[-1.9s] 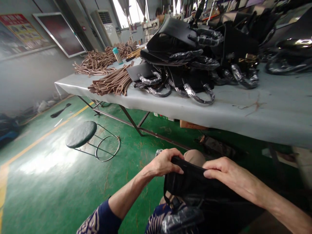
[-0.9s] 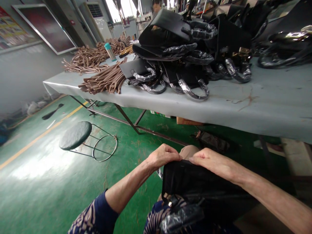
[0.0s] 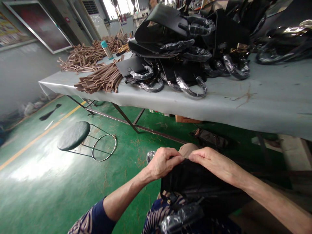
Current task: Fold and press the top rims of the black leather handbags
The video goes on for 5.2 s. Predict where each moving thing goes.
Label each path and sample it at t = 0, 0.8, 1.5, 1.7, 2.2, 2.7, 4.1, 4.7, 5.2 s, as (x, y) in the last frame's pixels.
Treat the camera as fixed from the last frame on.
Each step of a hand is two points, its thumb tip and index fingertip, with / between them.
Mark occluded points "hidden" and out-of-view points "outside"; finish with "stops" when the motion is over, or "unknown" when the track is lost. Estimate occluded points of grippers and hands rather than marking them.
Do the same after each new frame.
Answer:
black leather handbag: (197, 190) (197, 189) (196, 189) (195, 189) (196, 191) (197, 188) (231, 168) (233, 176) (193, 168)
left hand: (183, 157)/(184, 164) (183, 157)/(182, 163) (174, 153)/(176, 157) (177, 157)/(177, 160) (178, 158)/(178, 163) (184, 156)/(180, 165) (194, 143)/(189, 136) (196, 151)/(192, 153) (178, 149)/(174, 149)
right hand: (190, 160)/(197, 170) (189, 161)/(196, 168) (187, 160)/(195, 169) (186, 160)/(196, 168) (183, 160)/(192, 170) (197, 161)/(206, 171) unknown

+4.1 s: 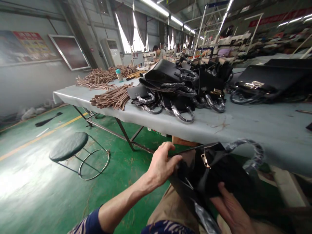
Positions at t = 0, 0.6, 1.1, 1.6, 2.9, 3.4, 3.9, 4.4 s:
black leather handbag: (207, 179) (211, 189) (182, 185) (191, 195) (186, 201) (184, 202) stops
left hand: (181, 158)/(179, 152) (184, 166)/(181, 168) (170, 164)/(167, 164) (176, 168)/(172, 168) (176, 178)/(173, 178) (179, 181)/(176, 183) (179, 178)/(177, 180) (180, 178)/(177, 180)

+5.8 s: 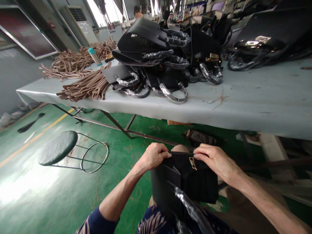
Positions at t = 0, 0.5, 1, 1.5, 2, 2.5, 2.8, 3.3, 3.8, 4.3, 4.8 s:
black leather handbag: (181, 185) (183, 186) (183, 187) (183, 186) (182, 186) (183, 187) (183, 190) (191, 196) (206, 196) (197, 177) (184, 186)
left hand: (170, 155)/(169, 158) (169, 154)/(168, 157) (169, 155)/(169, 158) (168, 156)/(168, 160) (168, 156)/(166, 159) (169, 158)/(167, 161) (171, 159)/(169, 163) (186, 166)/(178, 166) (198, 180)/(177, 138) (161, 168)/(167, 139) (158, 181)/(158, 151)
right hand: (194, 154)/(194, 160) (195, 155)/(196, 161) (196, 155)/(198, 163) (197, 152)/(196, 160) (202, 156)/(199, 158) (203, 155)/(201, 161) (184, 158)/(180, 160) (184, 159)/(188, 167) (200, 161)/(201, 167) (208, 158)/(217, 170) (197, 158)/(210, 165)

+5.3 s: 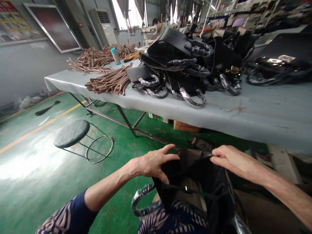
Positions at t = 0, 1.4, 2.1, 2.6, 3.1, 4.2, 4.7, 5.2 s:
black leather handbag: (195, 182) (205, 186) (209, 187) (205, 183) (205, 183) (214, 187) (192, 169) (191, 168)
left hand: (168, 186)/(180, 161) (187, 156)/(189, 155) (188, 151)/(186, 153) (187, 148)/(187, 152) (188, 149)/(187, 153) (203, 168)/(187, 139) (169, 149)/(172, 140) (188, 154)/(194, 141)
right hand: (212, 159)/(225, 165) (208, 159)/(217, 167) (207, 159)/(220, 164) (207, 157)/(208, 160) (197, 152)/(197, 155) (196, 150)/(198, 157) (203, 148)/(205, 155) (202, 149)/(204, 154)

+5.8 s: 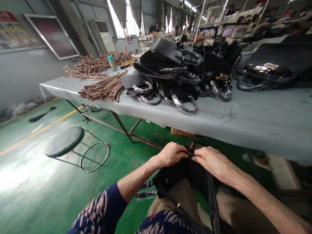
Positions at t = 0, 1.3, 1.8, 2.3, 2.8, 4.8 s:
black leather handbag: (185, 178) (193, 185) (181, 166) (196, 207) (193, 204) (193, 197)
left hand: (188, 157)/(190, 156) (186, 155)/(185, 148) (167, 147)/(169, 142) (168, 180)/(177, 169) (174, 166)/(177, 165) (180, 163)/(181, 166)
right hand: (194, 157)/(199, 165) (190, 151)/(187, 153) (196, 140)/(197, 144) (213, 193)/(210, 190) (209, 187)/(207, 185) (204, 173)/(210, 186)

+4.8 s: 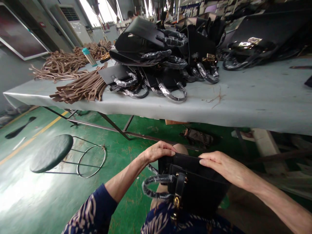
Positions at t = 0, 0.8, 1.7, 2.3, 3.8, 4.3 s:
black leather handbag: (193, 186) (194, 189) (196, 188) (196, 190) (198, 180) hidden
left hand: (176, 155)/(178, 157) (179, 158)/(181, 160) (170, 148)/(173, 155) (177, 159)/(176, 161) (184, 166)/(181, 172) unknown
right hand: (200, 160)/(207, 171) (193, 160)/(199, 171) (186, 156)/(196, 166) (185, 158)/(195, 169) (224, 177)/(218, 178) unknown

